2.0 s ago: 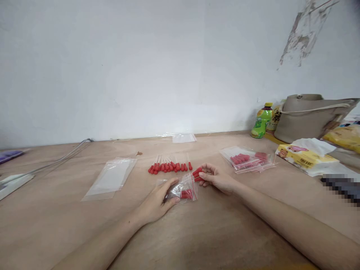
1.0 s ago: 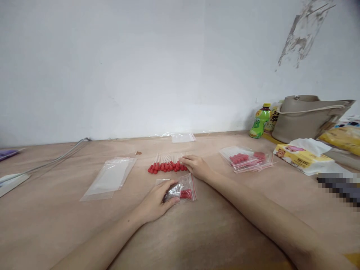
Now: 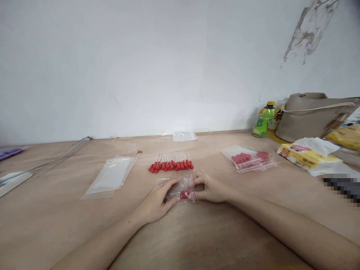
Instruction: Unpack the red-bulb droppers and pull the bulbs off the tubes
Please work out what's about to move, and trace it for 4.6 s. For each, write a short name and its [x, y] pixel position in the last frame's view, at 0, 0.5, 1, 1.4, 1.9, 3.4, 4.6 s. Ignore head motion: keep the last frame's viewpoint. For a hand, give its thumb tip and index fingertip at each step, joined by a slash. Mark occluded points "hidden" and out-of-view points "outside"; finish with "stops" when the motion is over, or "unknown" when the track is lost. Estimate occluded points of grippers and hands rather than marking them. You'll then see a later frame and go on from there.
clear zip bag with red seal: [178, 191] [179, 191] [175, 189] [174, 198] [173, 200] [121, 176] [117, 179]
clear zip bag with red seal: [241, 157] [241, 157] [241, 157] [241, 157] [241, 157] hidden [175, 196]
bunch of red-bulb droppers: [183, 194] [188, 189] [209, 166] [204, 154] [192, 163] stops
left hand: [179, 198]/[179, 181] [178, 198]/[180, 181] [177, 208]/[187, 195] [182, 196]/[189, 183] [182, 196]/[186, 182] [130, 165]/[127, 161] [146, 172]/[144, 165]
right hand: [189, 199]/[188, 195] [192, 194]/[193, 186] [213, 161]/[211, 158] [206, 157]/[204, 153] [194, 167]/[190, 163] unknown

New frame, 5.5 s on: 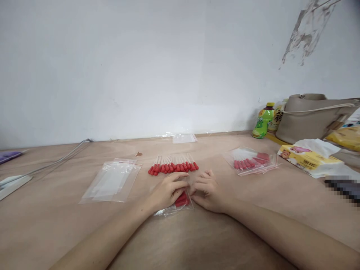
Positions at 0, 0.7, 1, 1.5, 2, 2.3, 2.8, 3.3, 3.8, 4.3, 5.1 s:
bunch of red-bulb droppers: hidden hidden hidden hidden hidden hidden hidden hidden [178, 186] [180, 185] [192, 178]
left hand: [182, 188]/[191, 189] [184, 189]/[191, 190] [183, 190]/[192, 189] [183, 190]/[192, 190] [187, 193]/[193, 193] [186, 193]/[189, 194] [186, 193]/[185, 195] [176, 183]/[183, 181] [177, 201]/[177, 178] stops
right hand: [194, 193]/[193, 197] [191, 192]/[194, 195] [190, 193]/[191, 196] [191, 194]/[193, 198] [192, 194]/[195, 199] [191, 195]/[193, 198] [192, 190]/[193, 196] [189, 185]/[184, 186] [185, 187]/[183, 184] [181, 189]/[180, 184] [195, 174]/[197, 170]

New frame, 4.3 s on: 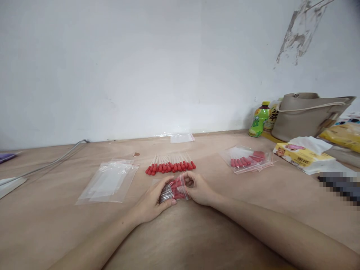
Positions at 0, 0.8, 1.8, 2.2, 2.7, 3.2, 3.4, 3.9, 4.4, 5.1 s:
clear zip bag with red seal: [172, 191] [172, 190] [173, 190] [172, 190] [172, 190] [172, 191] [171, 193] [172, 192] [165, 198] [162, 202]
bunch of red-bulb droppers: [177, 184] [189, 177] [201, 153] [194, 163] [194, 164] [194, 164] [194, 164] [194, 164] hidden hidden
bunch of red-bulb droppers: hidden [175, 193] [175, 193] [175, 193] [175, 193] [176, 195] [176, 196] [184, 190] [210, 144] [200, 164]
left hand: [174, 201]/[174, 178] [174, 200]/[173, 179] [174, 201]/[173, 180] [174, 201]/[173, 179] [174, 200]/[173, 179] [172, 200]/[174, 180] [173, 202]/[175, 181] [173, 204]/[176, 181] [169, 201]/[177, 188] [161, 184]/[158, 184]
right hand: [178, 188]/[178, 184] [192, 173]/[194, 169] [206, 157]/[200, 154] [197, 169]/[191, 165] [197, 174]/[196, 158] [182, 199]/[182, 194] [180, 203]/[183, 196] [187, 192]/[187, 188] [215, 147]/[214, 143] [202, 170]/[197, 163]

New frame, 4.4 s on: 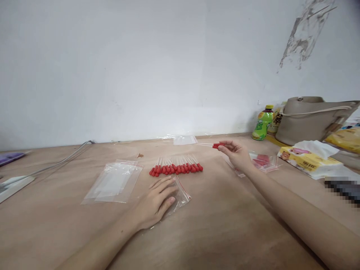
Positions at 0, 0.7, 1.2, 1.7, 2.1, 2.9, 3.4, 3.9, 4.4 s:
clear zip bag with red seal: [169, 200] [166, 203] [147, 183] [129, 186] [112, 188] stops
clear zip bag with red seal: [247, 164] [247, 164] [246, 164] [243, 162] [183, 170] [179, 200] [177, 197] stops
bunch of red-bulb droppers: [214, 146] [203, 167] [204, 167] [204, 167] hidden hidden hidden hidden hidden
left hand: [174, 202]/[180, 190] [165, 186]/[162, 186] [142, 171]/[136, 171] unknown
right hand: [219, 149]/[218, 145] [206, 172]/[201, 166] [228, 162]/[229, 159] [233, 157]/[230, 157] [198, 174]/[191, 174] [193, 185]/[198, 191] [189, 192]/[191, 195] [190, 192]/[193, 197] [195, 191]/[195, 196]

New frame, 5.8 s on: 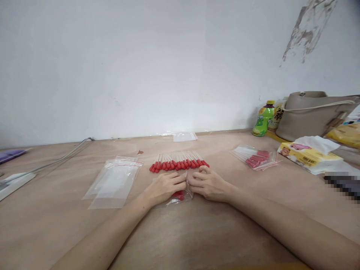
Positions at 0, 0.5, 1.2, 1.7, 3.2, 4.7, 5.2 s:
bunch of red-bulb droppers: hidden hidden [177, 183] [185, 182] [223, 145] [209, 161] [208, 162]
left hand: [183, 187]/[182, 188] [174, 178]/[182, 176] [177, 191]/[179, 178] [178, 194]/[180, 178] [176, 193]/[176, 180] [174, 196]/[176, 179] [174, 188]/[178, 177]
right hand: [193, 186]/[193, 191] [188, 183]/[183, 181] [183, 196]/[181, 181] [185, 185]/[183, 184] [221, 146]/[220, 143] [212, 159]/[208, 157] [184, 197]/[185, 189]

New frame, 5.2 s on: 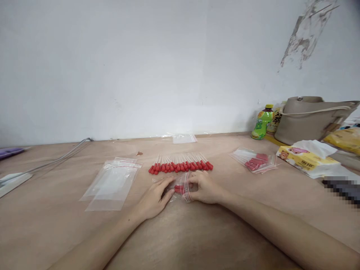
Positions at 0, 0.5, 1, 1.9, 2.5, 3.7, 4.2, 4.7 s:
clear zip bag with red seal: [177, 190] [178, 194] [178, 194] [175, 197] [170, 204] [124, 176] [113, 186] [106, 183]
bunch of red-bulb droppers: [178, 189] [183, 192] [189, 186] [202, 176] [203, 152] [198, 161] stops
left hand: [174, 190]/[177, 179] [176, 198]/[181, 181] [175, 201]/[183, 183] [173, 205]/[177, 182] [173, 201]/[182, 187] [119, 169]/[120, 166] [141, 177]/[135, 169] [134, 171]/[131, 165]
right hand: [183, 200]/[184, 191] [189, 199]/[190, 193] [197, 181]/[197, 177] [208, 179]/[204, 173] [205, 154]/[200, 152] [241, 159]/[242, 161] [246, 157]/[248, 159] [242, 156]/[246, 155]

